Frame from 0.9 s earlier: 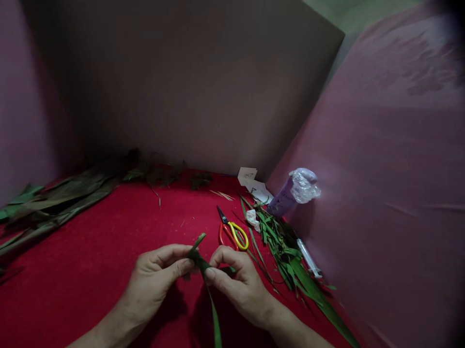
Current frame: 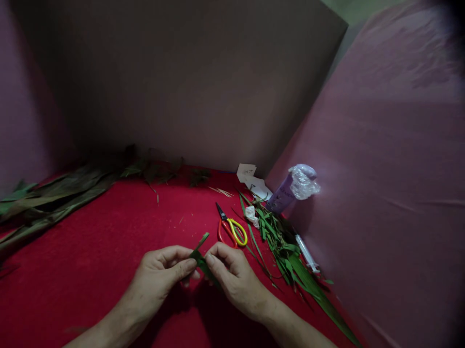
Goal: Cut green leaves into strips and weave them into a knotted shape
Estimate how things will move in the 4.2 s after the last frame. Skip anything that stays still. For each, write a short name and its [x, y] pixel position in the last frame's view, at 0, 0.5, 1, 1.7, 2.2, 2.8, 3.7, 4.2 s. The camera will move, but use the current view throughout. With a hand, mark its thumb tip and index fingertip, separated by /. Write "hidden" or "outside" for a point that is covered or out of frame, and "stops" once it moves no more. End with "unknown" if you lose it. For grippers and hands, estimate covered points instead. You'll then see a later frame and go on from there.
left hand: [200, 260]/[200, 262] [198, 260]/[198, 259] [200, 257]/[197, 262] [203, 260]/[198, 275] [203, 260]/[194, 271] [199, 257]/[193, 270] [204, 263]/[198, 266] [198, 255]/[195, 259]
right hand: [209, 255]/[206, 271] [207, 263]/[208, 273] [205, 256]/[204, 267] [203, 267]/[206, 279] [204, 262]/[206, 277] [206, 265]/[207, 271] [206, 266]/[207, 280] [210, 263]/[208, 269]

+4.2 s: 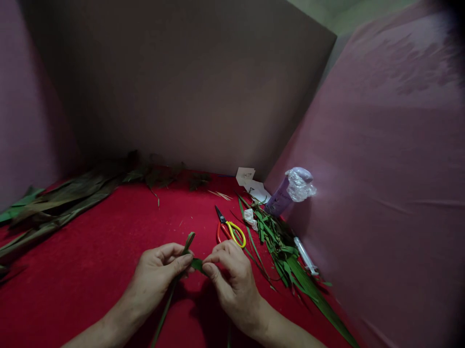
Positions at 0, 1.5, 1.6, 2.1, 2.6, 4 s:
knotted green leaf strip: [194, 262] [195, 261] [195, 261] [193, 260] [198, 257] [198, 279]
left hand: [196, 255]/[194, 260] [201, 260]/[198, 266] [200, 260]/[197, 267] [197, 256]/[192, 266] [202, 258]/[198, 270] [184, 276]/[194, 284]
right hand: [208, 263]/[206, 269] [203, 266]/[207, 277] [204, 266]/[207, 276] [200, 266]/[205, 258] [204, 260]/[206, 270] [223, 278]/[208, 276]

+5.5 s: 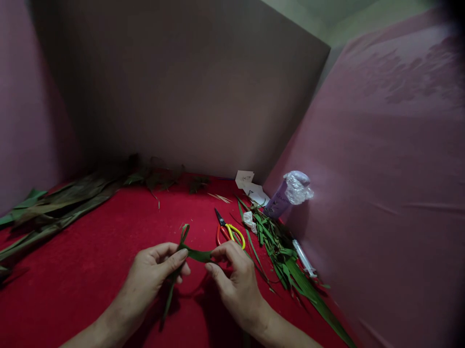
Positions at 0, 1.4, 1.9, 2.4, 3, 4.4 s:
knotted green leaf strip: [188, 252] [195, 260] [196, 265] [197, 265] [197, 264] [193, 262]
left hand: [191, 250]/[187, 264] [196, 254]/[194, 268] [201, 259]/[197, 269] [200, 258]/[200, 260] [201, 257]/[197, 268] [189, 265]/[197, 259]
right hand: [213, 264]/[214, 264] [209, 260]/[207, 259] [204, 269]/[206, 280] [203, 268]/[205, 280] [205, 267]/[207, 279] [224, 271]/[220, 263]

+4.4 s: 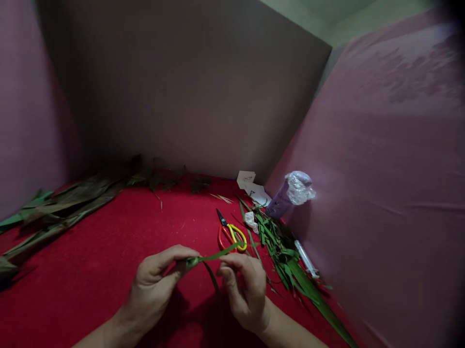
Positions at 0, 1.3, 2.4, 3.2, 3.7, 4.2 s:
knotted green leaf strip: [195, 261] [182, 271] [170, 237] [163, 239] stops
left hand: [191, 264]/[199, 258] [157, 273]/[172, 278] [159, 233]/[162, 236] [155, 239]/[157, 242] [154, 239]/[157, 243] [157, 238]/[160, 241]
right hand: [226, 270]/[222, 262] [197, 286]/[204, 294] [216, 265]/[208, 254] [165, 260]/[163, 246] [162, 263]/[162, 250] [160, 264]/[161, 248]

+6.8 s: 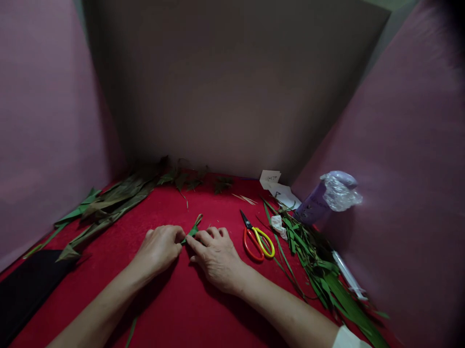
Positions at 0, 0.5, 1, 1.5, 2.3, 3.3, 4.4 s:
knotted green leaf strip: [193, 233] [193, 232] [192, 233] [192, 233] [195, 235] [197, 241] [191, 249]
left hand: [178, 243]/[184, 245] [182, 247]/[185, 250] [177, 247]/[183, 254] [179, 247]/[181, 256] [180, 238]/[192, 240] [189, 235]/[187, 239] [177, 213]/[173, 209]
right hand: [190, 259]/[186, 239] [189, 259]/[188, 241] [189, 259]/[189, 242] [190, 256]/[189, 237] [225, 256]/[216, 243] [241, 263]/[235, 259] [244, 274]/[240, 278]

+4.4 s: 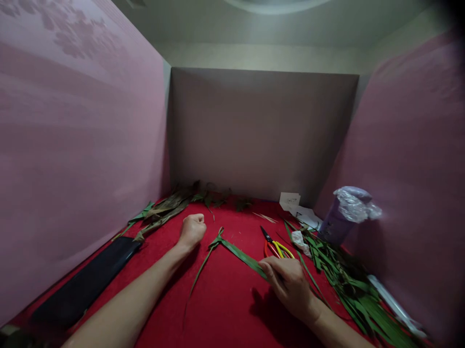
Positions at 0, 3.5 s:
left hand: [208, 219]/[205, 217] [149, 234]/[146, 224]

